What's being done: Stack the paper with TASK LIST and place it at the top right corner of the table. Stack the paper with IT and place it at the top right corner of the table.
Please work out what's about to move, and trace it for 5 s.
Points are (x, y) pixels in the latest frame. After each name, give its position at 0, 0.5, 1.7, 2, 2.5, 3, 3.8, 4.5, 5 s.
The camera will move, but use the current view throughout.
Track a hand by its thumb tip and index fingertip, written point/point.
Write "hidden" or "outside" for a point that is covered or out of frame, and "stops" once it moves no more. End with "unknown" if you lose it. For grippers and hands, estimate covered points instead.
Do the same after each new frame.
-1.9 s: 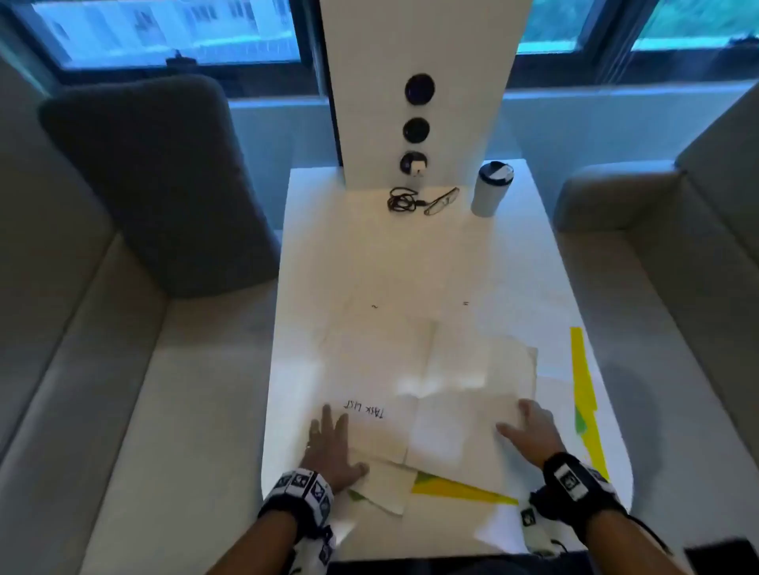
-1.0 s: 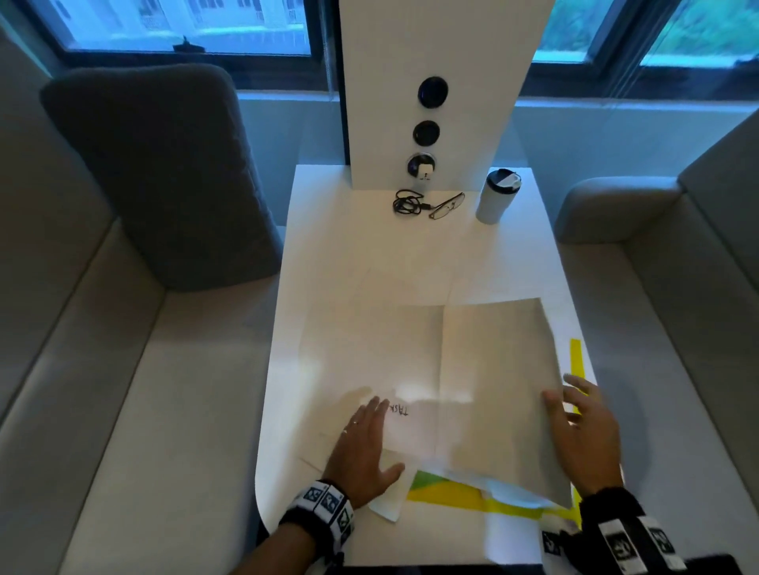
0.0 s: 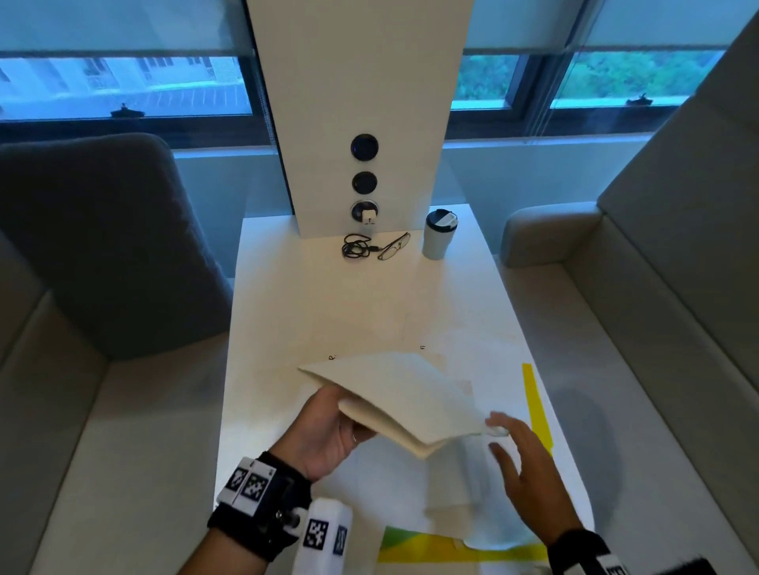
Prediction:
manila folder labeled TASK LIST: (401, 397) (461, 334) (463, 312) (463, 312) (463, 312) (463, 312) (463, 312) hidden hidden
manila folder labeled IT: (385, 474) (385, 474) (385, 474) (385, 474) (365, 432) (372, 421) (422, 418) (454, 329) (467, 313)
red-spined Security Protocol file: hidden hidden hidden hidden hidden hidden (347, 433) (347, 433) (407, 445)
left hand: (368, 379)/(386, 377) (426, 300)/(448, 302) (323, 537)/(295, 481) (316, 553)/(294, 495) (289, 504)/(246, 485) (329, 501)/(339, 531) (392, 532)/(379, 483) (389, 456)/(347, 431) (378, 478)/(332, 459)
right hand: (491, 447)/(483, 423) (505, 386)/(503, 375) (460, 462)/(480, 438) (431, 509)/(457, 440) (447, 476)/(474, 449) (434, 457)/(438, 413) (468, 476)/(467, 450) (502, 390)/(500, 378) (500, 360)/(517, 354)

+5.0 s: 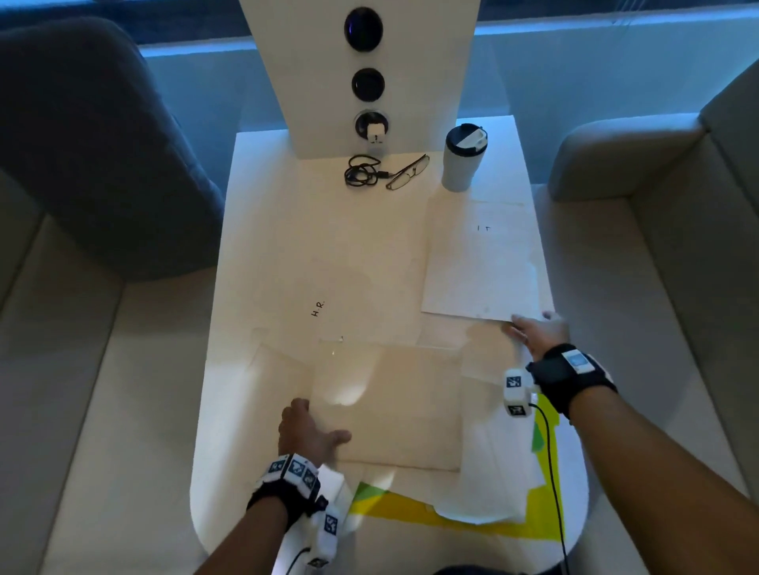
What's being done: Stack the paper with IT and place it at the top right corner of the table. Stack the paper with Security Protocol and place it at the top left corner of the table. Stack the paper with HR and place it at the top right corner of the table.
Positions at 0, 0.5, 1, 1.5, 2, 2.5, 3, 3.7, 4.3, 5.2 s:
red-spined Security Protocol file: (388, 405) (370, 385) (329, 361) (273, 339) (256, 284) (255, 261) (241, 258) stops
manila folder labeled HR: (291, 356) (291, 356) (291, 356) (291, 356) (291, 356) (291, 356) (291, 356) (299, 423) (407, 370) (483, 265)
red-spined HR docs file: hidden hidden hidden hidden hidden hidden hidden (309, 423) (309, 423) (330, 396)
left hand: (352, 435)/(310, 409) (306, 414)/(291, 384) (299, 446)/(284, 369) (249, 376)/(254, 371) (250, 332)/(246, 336) (246, 307)/(242, 318) (271, 363)/(249, 351) (226, 374)/(225, 336) (308, 337)/(325, 323) (324, 439)/(322, 415)
right hand: (513, 322)/(537, 315) (437, 398)/(461, 370) (396, 356)/(393, 348) (362, 392)/(376, 371) (328, 368)/(332, 351) (399, 475)/(416, 435) (384, 417)/(405, 388) (404, 453)/(405, 440) (483, 437)/(487, 414) (519, 328)/(545, 323)

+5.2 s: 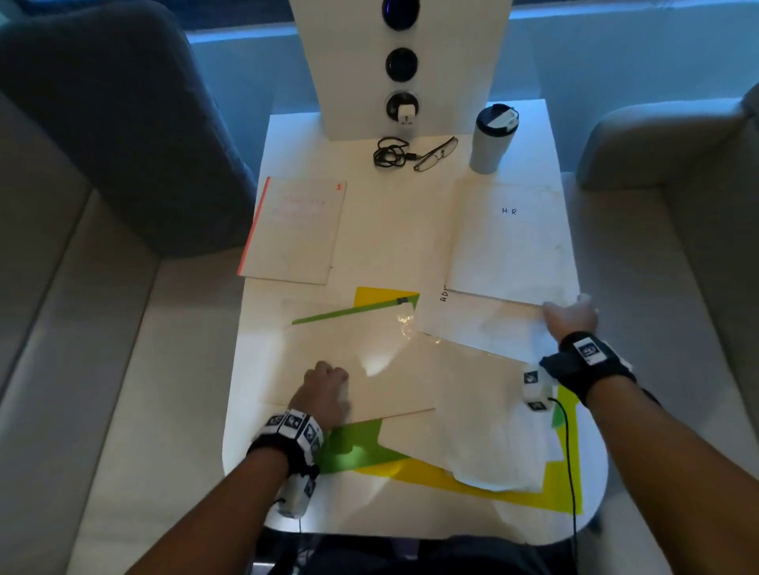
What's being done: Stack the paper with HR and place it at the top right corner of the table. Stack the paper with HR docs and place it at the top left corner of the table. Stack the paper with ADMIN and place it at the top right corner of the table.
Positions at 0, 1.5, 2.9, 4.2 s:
red-spined HR docs file: (356, 365) (334, 305) (295, 226) (296, 229)
manila folder labeled ADMIN: (480, 373) (480, 373) (479, 368) (431, 325)
left hand: (349, 404)/(347, 383) (319, 369)/(322, 352) (291, 278)/(289, 290) (366, 338)/(371, 313)
right hand: (544, 306)/(571, 303) (304, 357)/(330, 331) (519, 416)/(544, 397) (475, 394)/(495, 369)

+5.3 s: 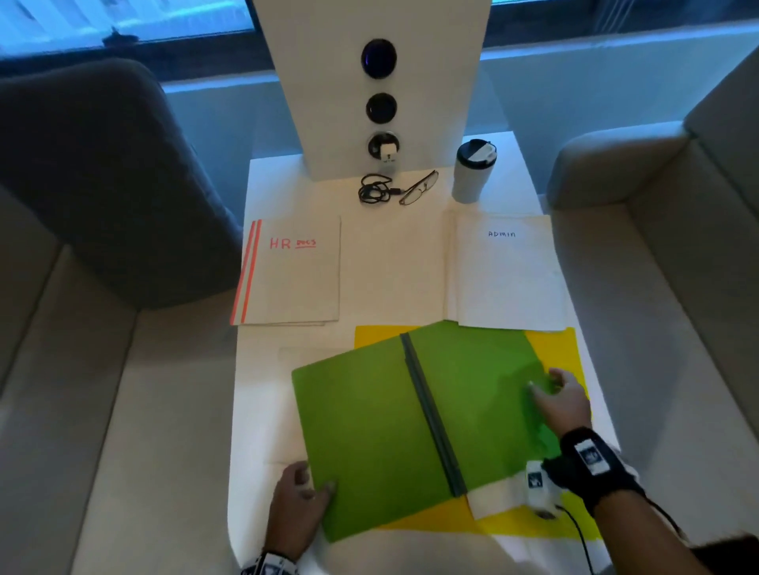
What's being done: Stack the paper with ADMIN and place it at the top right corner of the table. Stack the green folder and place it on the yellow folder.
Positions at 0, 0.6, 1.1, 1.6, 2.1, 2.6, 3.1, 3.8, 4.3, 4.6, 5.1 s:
green folder: (429, 415) (398, 444) (439, 436) (439, 445) (523, 438) (482, 428) (487, 423) stops
second red-spined Security Protocol file: (498, 498) (498, 498) (498, 498) (444, 542) (395, 437) (327, 362) (329, 362) (302, 284) stops
yellow folder: (522, 516) (522, 516) (522, 516) (522, 516) (522, 516) (522, 516) (522, 516) (522, 516) (522, 516) (354, 470) (468, 496)
left hand: (336, 486)/(312, 467) (312, 490)/(319, 460) (400, 552)/(392, 502) (384, 500)/(361, 462) (341, 479)/(348, 457) (272, 421)/(277, 401) (184, 399)/(250, 394) (265, 333)/(249, 326) (314, 389)/(308, 371) (370, 463)/(333, 423) (369, 479)/(326, 454)
right hand: (528, 390)/(550, 379) (517, 453)/(550, 434) (516, 453)/(501, 471) (496, 504)/(490, 490) (584, 509)/(577, 501) (532, 498)/(555, 470) (359, 385)/(355, 374) (397, 427)/(408, 412) (505, 489)/(536, 475) (488, 467)/(530, 463) (535, 488)/(589, 465)

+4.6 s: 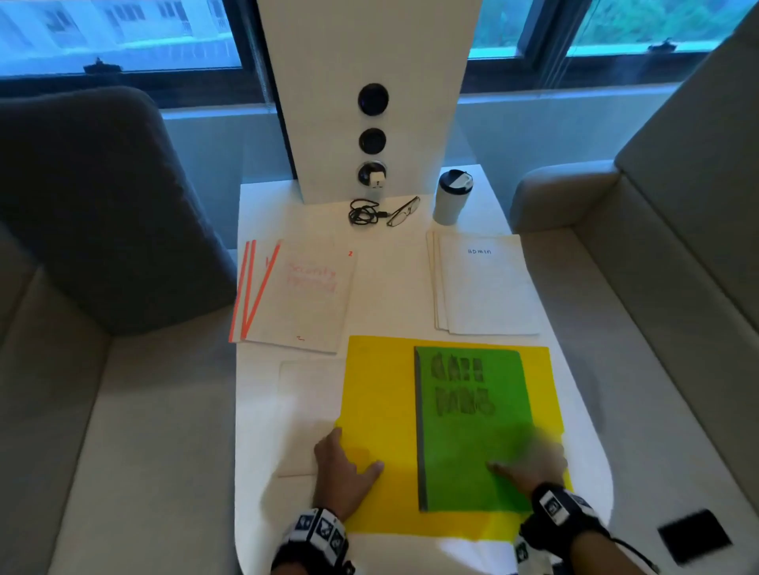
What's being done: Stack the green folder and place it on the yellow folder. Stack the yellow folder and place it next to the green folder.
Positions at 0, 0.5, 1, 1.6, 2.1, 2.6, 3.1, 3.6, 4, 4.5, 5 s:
green folder: (476, 427) (476, 427) (545, 429) (539, 440) (516, 446) outside outside outside (519, 450) (446, 411) (524, 462)
yellow folder: (409, 435) (432, 443) (465, 439) (567, 406) (693, 329) (661, 312) (612, 385) (555, 393) (522, 444) (525, 441) (530, 364)
left hand: (381, 465)/(339, 431) (379, 482)/(334, 463) (443, 496)/(399, 468) (487, 437)/(439, 433) (465, 492)/(425, 447) (494, 381)/(524, 397) (584, 491)/(565, 402) (517, 457)/(488, 410) (467, 471)/(415, 468) (360, 444)/(358, 426) (448, 473)/(441, 464)
right hand: (489, 458)/(524, 453) (531, 474)/(574, 449) (592, 447)/(608, 436) (640, 431)/(615, 397) outside outside (655, 420)/(632, 406) (631, 408)/(609, 390) (573, 452)/(567, 436) (573, 461)/(574, 450) (586, 444)/(585, 456)

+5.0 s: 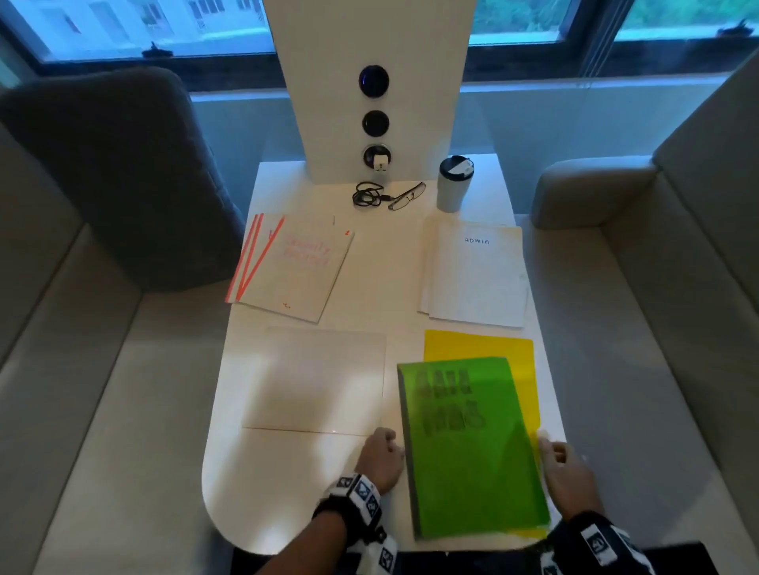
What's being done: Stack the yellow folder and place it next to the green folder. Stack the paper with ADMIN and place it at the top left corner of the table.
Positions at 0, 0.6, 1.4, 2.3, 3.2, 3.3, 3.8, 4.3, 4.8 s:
green folder: (470, 445) (499, 426) (499, 426) (499, 426) (393, 442) (385, 439) (371, 447) (376, 412) (373, 400)
yellow folder: (504, 353) (504, 353) (504, 353) (504, 353) (420, 351) (409, 348) (393, 351) (378, 320) (361, 310)
red-spined ADMIN file: (318, 381) (300, 399) (268, 328) (291, 267) (299, 270) stops
left hand: (400, 446)/(396, 438) (297, 468)/(302, 414) (216, 370)/(215, 361) (261, 298)/(252, 289) (355, 435)/(342, 408) (339, 427)/(328, 405) (321, 447)/(322, 433) (330, 418)/(332, 409) (332, 399)/(333, 391)
right hand: (543, 440)/(544, 453) (381, 437)/(395, 410) (325, 333)/(329, 337) (369, 348)/(367, 333) (421, 453)/(466, 431) (415, 451)/(452, 431) (406, 428)/(421, 434) (413, 422)/(435, 411) (456, 396)/(473, 388)

